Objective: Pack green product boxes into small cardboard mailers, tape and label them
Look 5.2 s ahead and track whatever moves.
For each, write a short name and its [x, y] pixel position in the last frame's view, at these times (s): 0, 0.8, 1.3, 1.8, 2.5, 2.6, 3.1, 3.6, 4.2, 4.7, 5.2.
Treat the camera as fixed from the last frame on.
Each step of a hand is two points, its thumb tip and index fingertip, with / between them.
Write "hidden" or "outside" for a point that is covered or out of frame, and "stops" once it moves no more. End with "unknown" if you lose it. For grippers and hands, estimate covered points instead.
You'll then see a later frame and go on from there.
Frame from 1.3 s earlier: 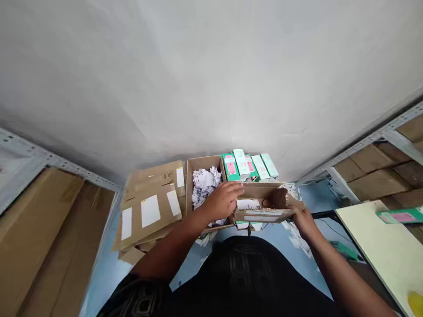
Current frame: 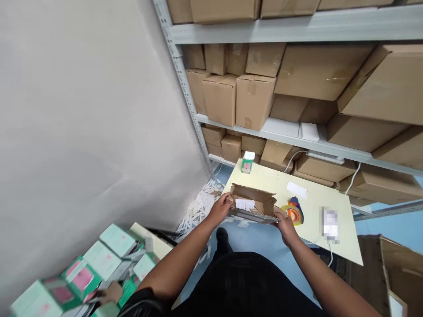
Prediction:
small cardboard mailer: [253, 204] [260, 183] [263, 177] [262, 178] [256, 185] [256, 184] [256, 186] [262, 189] [239, 216] outside outside
green product box: [248, 162] [247, 154] [254, 151] [262, 181] [256, 188] [256, 187] [257, 188] [259, 190] [235, 214] [160, 301] outside
left hand: [232, 199]/[232, 194] [255, 155]/[248, 150] [247, 142]/[242, 140] [251, 168]/[250, 167] [243, 181]/[244, 175] [242, 182]/[243, 174] [242, 184]/[235, 172] [249, 191]/[247, 191] [223, 238]/[227, 238] outside outside
right hand: [274, 211]/[271, 209] [279, 190]/[278, 189] [288, 178]/[284, 181] [277, 182]/[277, 185] [268, 187]/[270, 191] [267, 188]/[271, 191] [274, 191]/[279, 188] unknown

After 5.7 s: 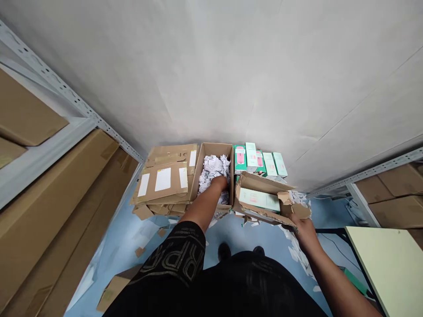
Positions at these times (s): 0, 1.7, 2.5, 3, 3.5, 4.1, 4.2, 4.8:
small cardboard mailer: [264, 200] [327, 221] outside outside outside outside outside outside
green product box: [260, 200] [321, 219] outside outside outside hidden hidden hidden
handful of paper scraps: [221, 179] [312, 213] outside outside outside hidden hidden hidden
left hand: [228, 189]/[226, 183] [304, 207]/[300, 191] outside [422, 252]/outside outside outside outside outside
right hand: [288, 214]/[287, 221] [349, 247]/[340, 248] outside outside outside outside outside outside

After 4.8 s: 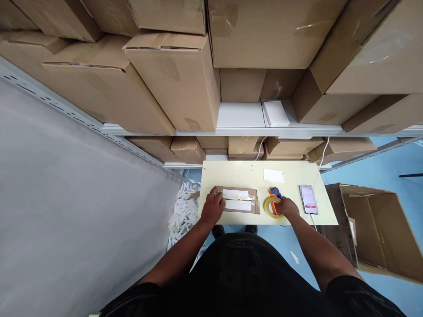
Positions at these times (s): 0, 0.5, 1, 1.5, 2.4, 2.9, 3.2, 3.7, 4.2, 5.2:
small cardboard mailer: [237, 200] [237, 202] [227, 207] [229, 207] [226, 205] [226, 205] [229, 205] [233, 202] [238, 200] [239, 200]
tape dispenser with yellow roll: [274, 203] [266, 200] [237, 200] [233, 200] [231, 198] [229, 200] [229, 199] [240, 199] [282, 201] [278, 223]
left hand: [223, 199]/[224, 195] [226, 199]/[229, 197] [221, 192]/[228, 198] [219, 194]/[223, 198] [209, 193]/[211, 199] [217, 206]/[215, 186] [231, 217]/[226, 188] [231, 214]/[228, 189] stops
right hand: [278, 205]/[279, 203] [271, 204]/[270, 188] [247, 206]/[242, 191] [241, 207]/[237, 191] [240, 206]/[234, 190] [239, 206]/[234, 192] [240, 207]/[233, 192] [251, 206]/[244, 191] [296, 208]/[283, 192] [282, 222]/[276, 215]

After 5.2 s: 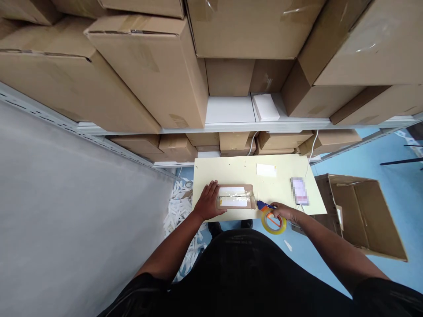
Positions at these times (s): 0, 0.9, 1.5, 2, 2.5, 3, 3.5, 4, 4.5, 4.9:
small cardboard mailer: [233, 197] [233, 195] [235, 197] [234, 191] [237, 191] [237, 190] [237, 190] [230, 187] [233, 191] [229, 191]
tape dispenser with yellow roll: [272, 217] [271, 201] [274, 200] [270, 201] [270, 199] [270, 212] [284, 229] [264, 226] [255, 227] [254, 208]
left hand: [226, 211]/[221, 185] [222, 207]/[215, 193] [220, 197]/[217, 194] [217, 193]/[214, 191] [232, 209]/[239, 198] [270, 196]/[264, 202] [267, 192]/[262, 193] [251, 192]/[253, 190] [242, 181]/[238, 176] [221, 219]/[226, 194]
right hand: [276, 216]/[270, 209] [275, 197]/[276, 189] [249, 194]/[249, 190] [262, 190]/[261, 187] [271, 198]/[271, 195] [272, 216]/[276, 205] [283, 229]/[285, 214] [265, 226]/[263, 214] [256, 227]/[256, 215] [255, 208]/[255, 199]

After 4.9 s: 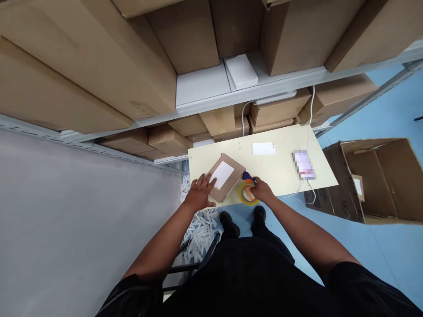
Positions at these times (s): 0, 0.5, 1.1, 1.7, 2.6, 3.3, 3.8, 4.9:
small cardboard mailer: [223, 176] [222, 171] [217, 180] [222, 176] [219, 172] [209, 172] [211, 172] [211, 179]
tape dispenser with yellow roll: [249, 189] [251, 205] [248, 182] [246, 202] [240, 205] [252, 200] [231, 204] [238, 128]
left hand: [216, 205]/[218, 179] [230, 195]/[224, 171] [225, 198]/[227, 177] [238, 188]/[227, 169] [238, 192]/[227, 171] [228, 185]/[221, 164] [230, 183]/[223, 164] [216, 206]/[212, 190]
right hand: [252, 189]/[251, 180] [256, 205]/[253, 191] [252, 183]/[248, 171] [253, 204]/[250, 192] [245, 206]/[243, 194] [258, 201]/[254, 187] [230, 201]/[223, 194] [243, 125]/[239, 115]

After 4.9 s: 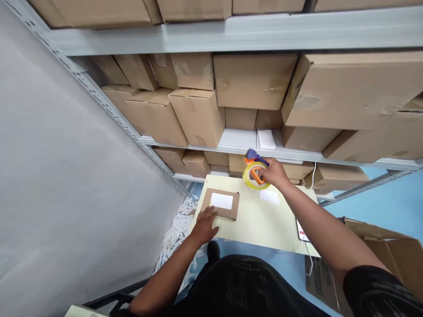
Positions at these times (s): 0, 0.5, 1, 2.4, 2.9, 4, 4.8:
small cardboard mailer: [221, 203] [219, 203] [219, 202] [235, 200] stops
tape dispenser with yellow roll: [256, 171] [238, 138] stops
white label sheet: [270, 196] [270, 196] [270, 196] [269, 193] [265, 194] [254, 194] [250, 187]
left hand: [217, 228]/[218, 212] [201, 211]/[203, 201] [206, 188]/[206, 194] [276, 197]/[276, 197] [277, 196]/[277, 199] [255, 187]/[253, 189] [253, 176]/[247, 183]
right hand: [259, 170]/[259, 163] [236, 135]/[241, 135] [235, 193]/[235, 200] [272, 218]/[271, 222] [277, 220]/[276, 223] [265, 198]/[263, 189] [255, 189]/[257, 179]

